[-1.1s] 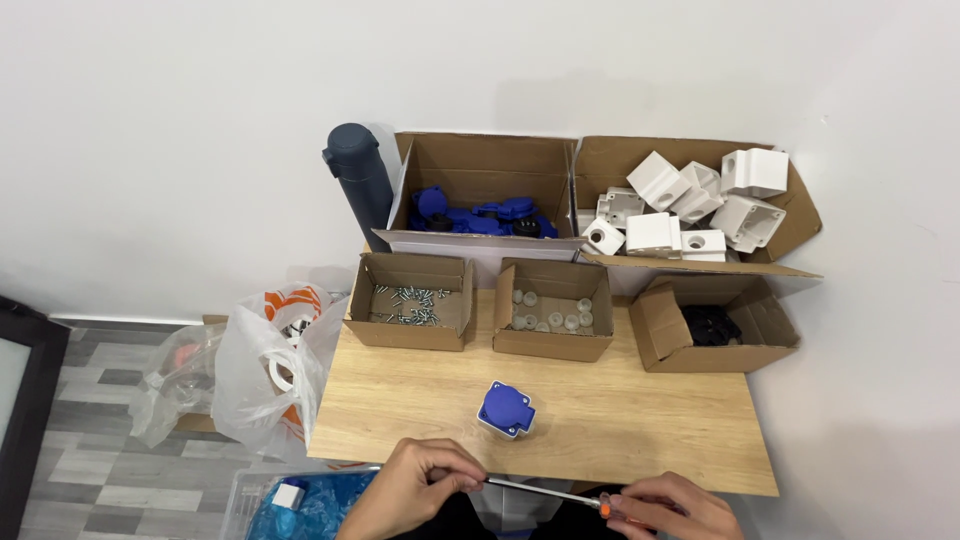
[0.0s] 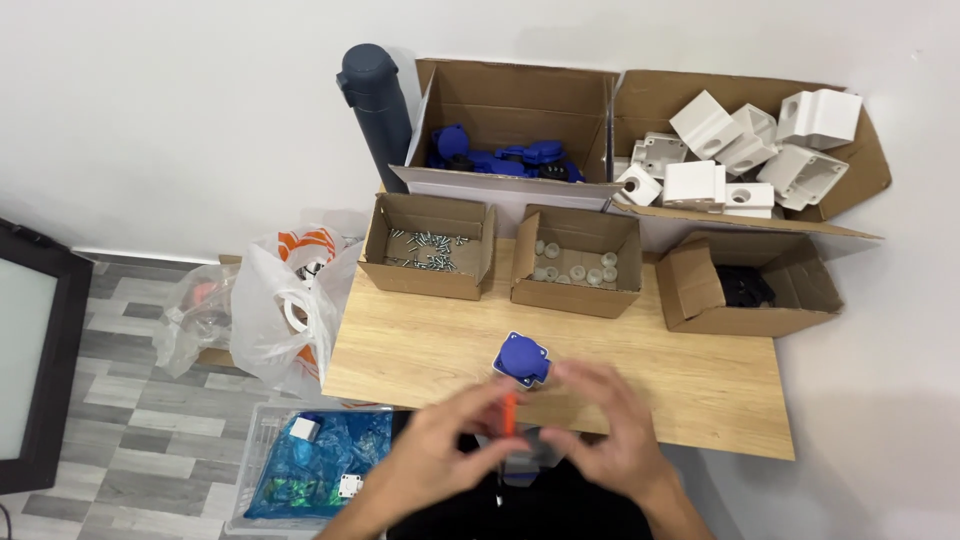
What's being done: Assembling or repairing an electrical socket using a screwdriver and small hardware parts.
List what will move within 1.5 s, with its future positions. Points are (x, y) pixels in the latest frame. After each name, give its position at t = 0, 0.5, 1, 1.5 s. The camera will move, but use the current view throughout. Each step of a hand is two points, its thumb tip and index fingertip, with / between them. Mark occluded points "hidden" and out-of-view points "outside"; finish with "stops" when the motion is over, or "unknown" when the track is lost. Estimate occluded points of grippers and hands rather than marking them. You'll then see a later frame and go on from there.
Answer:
orange-handled screwdriver: (507, 426) (452, 300) (541, 291) (544, 295)
blue and white electrical socket: (522, 360) (545, 347) (556, 348) (555, 350)
left hand: (522, 454)/(518, 381) (484, 323)/(405, 242) (567, 308)/(546, 239) (565, 318)/(559, 246)
right hand: (542, 434)/(560, 373) (534, 373)/(541, 322) (546, 367)/(555, 321) (544, 369)/(556, 325)

